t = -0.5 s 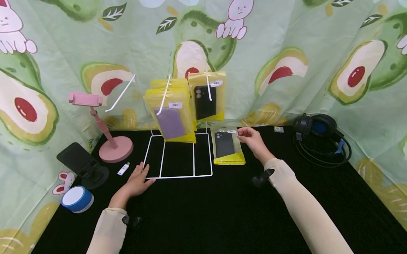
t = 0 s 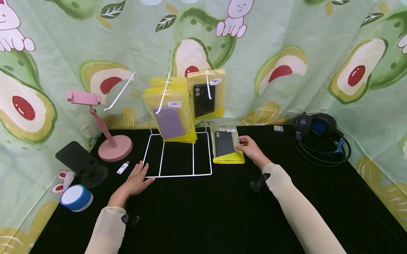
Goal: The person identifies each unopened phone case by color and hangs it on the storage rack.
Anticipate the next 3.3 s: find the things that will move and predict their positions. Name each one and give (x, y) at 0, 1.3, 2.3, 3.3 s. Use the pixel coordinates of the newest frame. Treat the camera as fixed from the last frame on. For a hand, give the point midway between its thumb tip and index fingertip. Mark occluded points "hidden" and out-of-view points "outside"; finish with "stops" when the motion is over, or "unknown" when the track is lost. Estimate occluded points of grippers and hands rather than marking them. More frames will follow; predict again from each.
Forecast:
black phone case in yellow packet: (227, 145) (241, 145) (222, 133) (213, 107)
right hand: (237, 142) (252, 145) (245, 136) (228, 114)

